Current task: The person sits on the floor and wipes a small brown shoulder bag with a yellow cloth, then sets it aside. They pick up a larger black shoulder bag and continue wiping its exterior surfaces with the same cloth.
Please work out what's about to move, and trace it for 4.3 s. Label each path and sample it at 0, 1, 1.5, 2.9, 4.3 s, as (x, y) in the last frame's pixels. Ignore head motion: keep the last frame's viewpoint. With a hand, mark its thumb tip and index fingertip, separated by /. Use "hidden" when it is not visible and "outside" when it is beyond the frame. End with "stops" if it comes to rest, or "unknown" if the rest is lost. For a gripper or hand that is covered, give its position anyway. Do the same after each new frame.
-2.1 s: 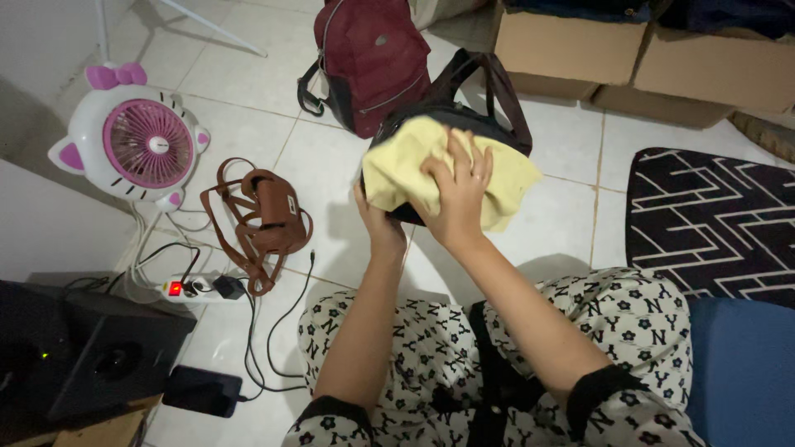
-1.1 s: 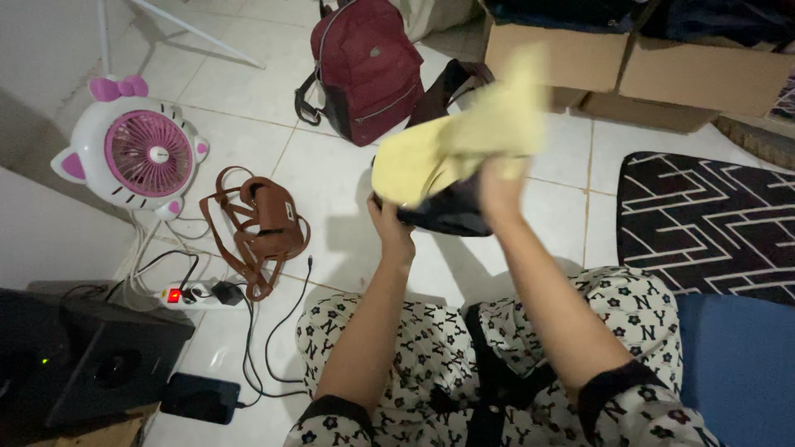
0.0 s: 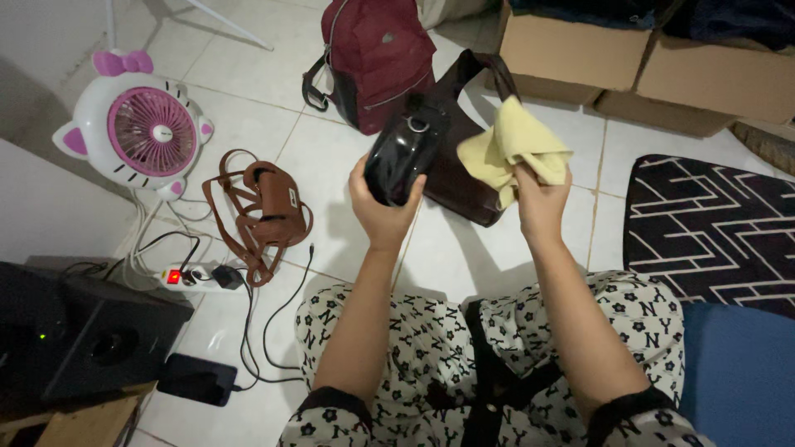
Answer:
glossy black bag: (405, 151) (434, 201) (445, 193) (445, 176) (442, 180)
yellow cloth: (515, 149) (477, 168) (485, 148) (517, 135) (622, 117)
left hand: (422, 179)/(370, 154) (461, 213)/(426, 171) (466, 208)/(431, 170) (455, 205)/(415, 166) (356, 170)/(375, 149)
right hand: (515, 165)/(530, 143) (465, 202)/(492, 170) (481, 157)/(507, 141) (503, 156)/(522, 127) (612, 132)/(596, 113)

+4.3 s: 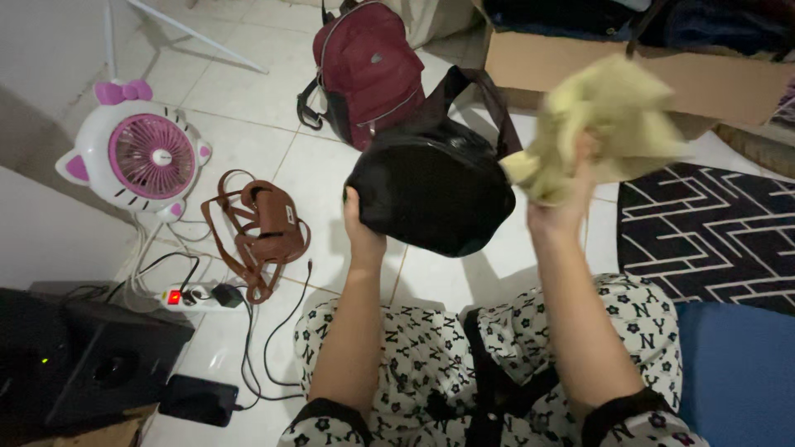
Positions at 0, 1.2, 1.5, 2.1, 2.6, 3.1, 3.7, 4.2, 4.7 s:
glossy black bag: (430, 192) (423, 215) (423, 192) (378, 191) (382, 202) (401, 191) (428, 189) (410, 183) (404, 191)
yellow cloth: (596, 127) (498, 163) (527, 170) (460, 177) (458, 198) (491, 170) (571, 169) (425, 229) (514, 245)
left hand: (345, 186)/(364, 166) (341, 186)/(373, 169) (339, 186)/(366, 167) (63, 361)/(46, 365) outside (270, 273)/(244, 251) (369, 191)/(390, 171) (361, 203)/(367, 191) (354, 196)/(358, 183)
right hand: (587, 140)/(572, 123) (527, 143)/(501, 151) (528, 171)/(519, 152) (429, 191)/(418, 181) (427, 202)/(424, 185) (462, 188)/(454, 177) (555, 168)/(554, 151) (401, 254)/(398, 229) (554, 184)/(510, 207)

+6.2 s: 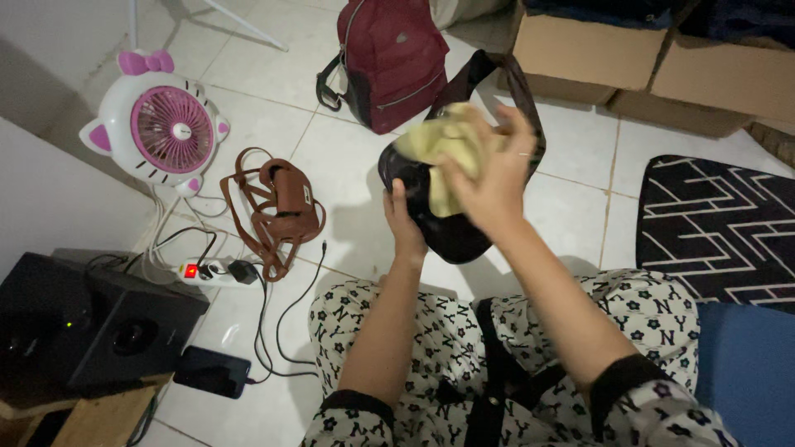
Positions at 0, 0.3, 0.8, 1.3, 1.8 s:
glossy black bag: (441, 199) (424, 189) (431, 181) (436, 203) (425, 180)
yellow cloth: (450, 151) (420, 143) (473, 246) (429, 159) (466, 222)
left hand: (393, 183)/(400, 172) (391, 186)/(390, 177) (374, 182)/(383, 171) (391, 185)/(397, 174) (366, 184)/(383, 168)
right hand: (453, 170)/(468, 122) (426, 204)/(421, 156) (469, 230)/(466, 235) (419, 172)/(434, 127) (461, 244)/(473, 211)

